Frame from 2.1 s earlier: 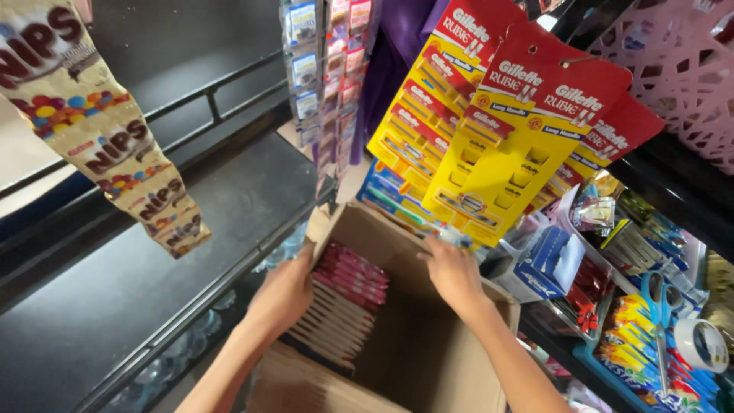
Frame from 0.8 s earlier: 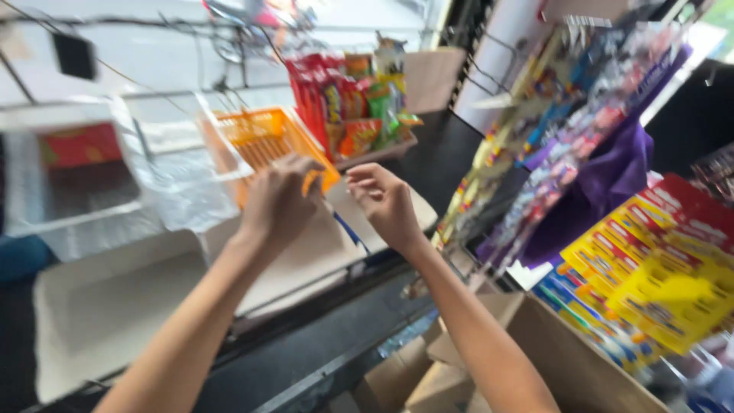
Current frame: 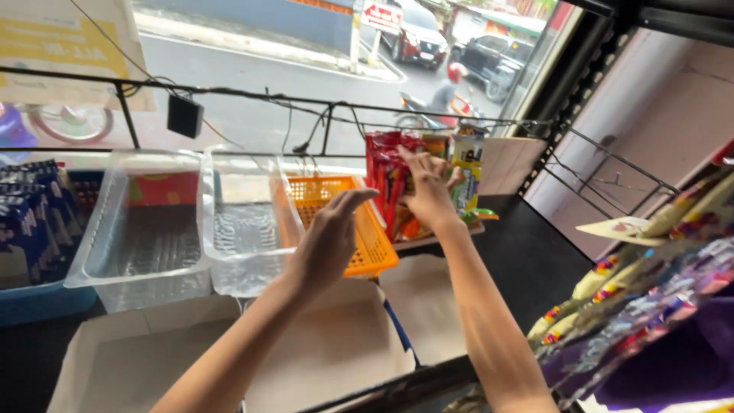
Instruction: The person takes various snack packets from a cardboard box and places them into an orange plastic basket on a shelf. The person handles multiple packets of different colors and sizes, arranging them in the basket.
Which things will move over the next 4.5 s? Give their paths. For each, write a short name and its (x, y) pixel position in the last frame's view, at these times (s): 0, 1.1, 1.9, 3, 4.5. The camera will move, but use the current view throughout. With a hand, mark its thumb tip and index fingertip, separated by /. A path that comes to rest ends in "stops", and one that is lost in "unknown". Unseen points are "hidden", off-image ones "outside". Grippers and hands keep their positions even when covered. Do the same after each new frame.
bunch of red Fita cracker packets: (388, 184) (336, 207) (349, 207) outside outside
left hand: (351, 214)/(372, 191) (344, 199)/(348, 198) (352, 199)/(340, 181) outside outside
right hand: (398, 198)/(401, 149) (399, 174)/(409, 150) (363, 241)/(389, 180) outside outside

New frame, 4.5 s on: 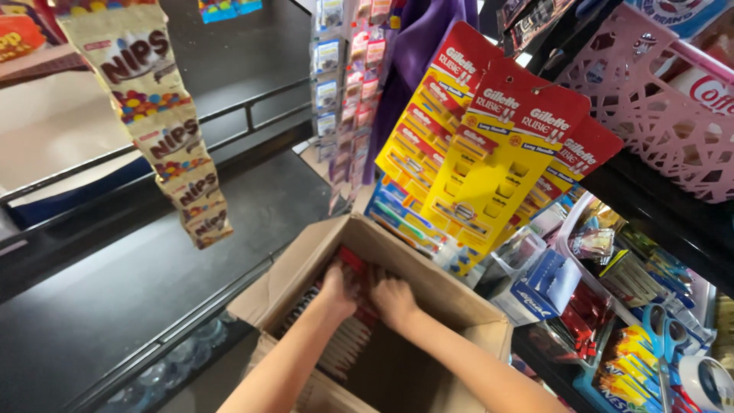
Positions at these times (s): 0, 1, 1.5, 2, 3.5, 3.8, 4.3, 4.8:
bunch of red Fita cracker packets: (358, 287) (336, 378) (336, 378) (344, 381) stops
left hand: (341, 255)/(358, 264) (305, 344)/(310, 344) (313, 330)/(317, 334) (330, 301)/(348, 280) outside outside outside outside
right hand: (378, 289)/(373, 261) (346, 398)/(353, 377) (343, 390)/(343, 372) (341, 326)/(333, 316) outside outside outside outside

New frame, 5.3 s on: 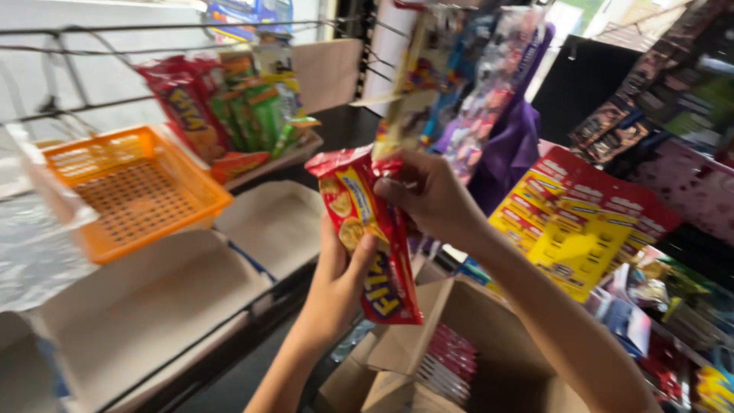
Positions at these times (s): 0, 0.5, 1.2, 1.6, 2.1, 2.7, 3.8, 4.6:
bunch of red Fita cracker packets: (367, 235) (481, 271) (450, 385) (440, 397) (475, 381) stops
left hand: (368, 234)/(354, 200) (485, 282)/(458, 247) (438, 354)/(439, 358) (414, 366)/(415, 370) (443, 341)/(456, 342) (477, 279)/(473, 275) (156, 161)/(152, 134) (173, 137)/(161, 145)
right hand: (380, 188)/(380, 170) (490, 304)/(486, 271) (451, 394)/(441, 388) (445, 409)/(448, 407) (474, 374)/(465, 372) (481, 319)/(463, 301) (213, 110)/(185, 77) (186, 53)/(176, 23)

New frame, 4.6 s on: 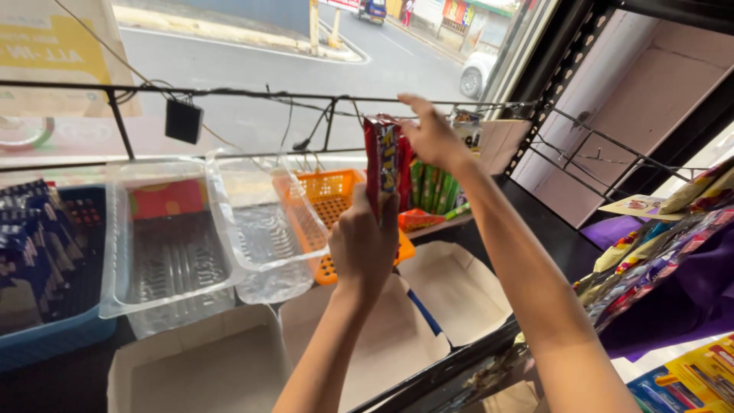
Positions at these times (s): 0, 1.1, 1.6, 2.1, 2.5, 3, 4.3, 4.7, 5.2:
bunch of red Fita cracker packets: (385, 172) (412, 223) (571, 382) outside outside outside outside stops
left hand: (394, 196)/(378, 200) (418, 215)/(420, 206) (592, 363)/(605, 359) outside outside outside outside (707, 410)/outside (443, 218)/(447, 203)
right hand: (400, 122)/(399, 98) (469, 149)/(474, 150) outside/(632, 328) outside outside outside outside outside (486, 250)/(474, 234)

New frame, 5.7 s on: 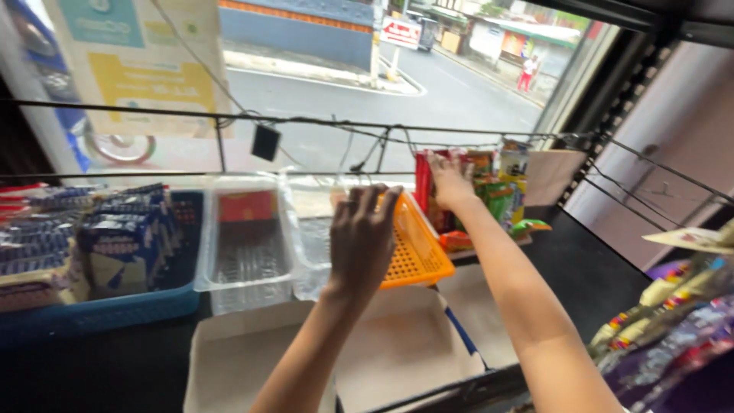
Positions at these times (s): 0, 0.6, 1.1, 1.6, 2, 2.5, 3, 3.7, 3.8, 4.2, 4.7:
bunch of red Fita cracker packets: (431, 189) (399, 217) (388, 209) (392, 210) (418, 216) (518, 314) outside outside outside outside outside
left hand: (385, 217)/(397, 188) (402, 223)/(396, 218) (390, 210)/(383, 212) (399, 214)/(389, 212) (413, 217)/(404, 206) (542, 337)/(531, 309) outside outside outside outside outside
right hand: (431, 194)/(431, 151) (414, 136)/(398, 139) (424, 201)/(421, 166) (429, 196)/(425, 180) (451, 149)/(461, 121) (558, 376)/(551, 309) outside outside outside outside outside

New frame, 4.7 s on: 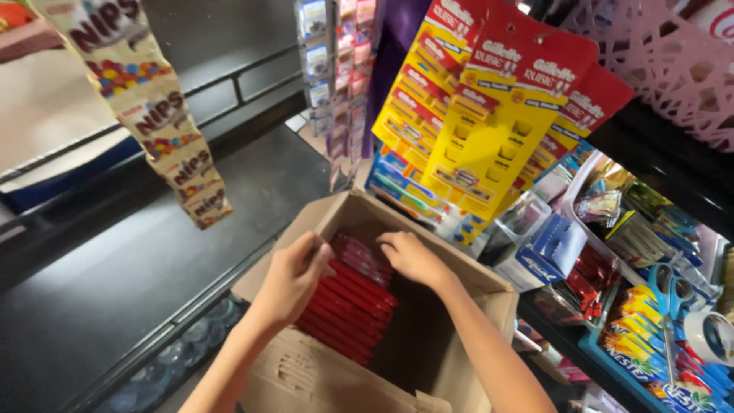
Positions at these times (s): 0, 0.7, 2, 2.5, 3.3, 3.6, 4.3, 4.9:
left hand: (330, 250)/(329, 256) outside unknown
right hand: (383, 248)/(379, 242) outside outside outside outside outside outside outside

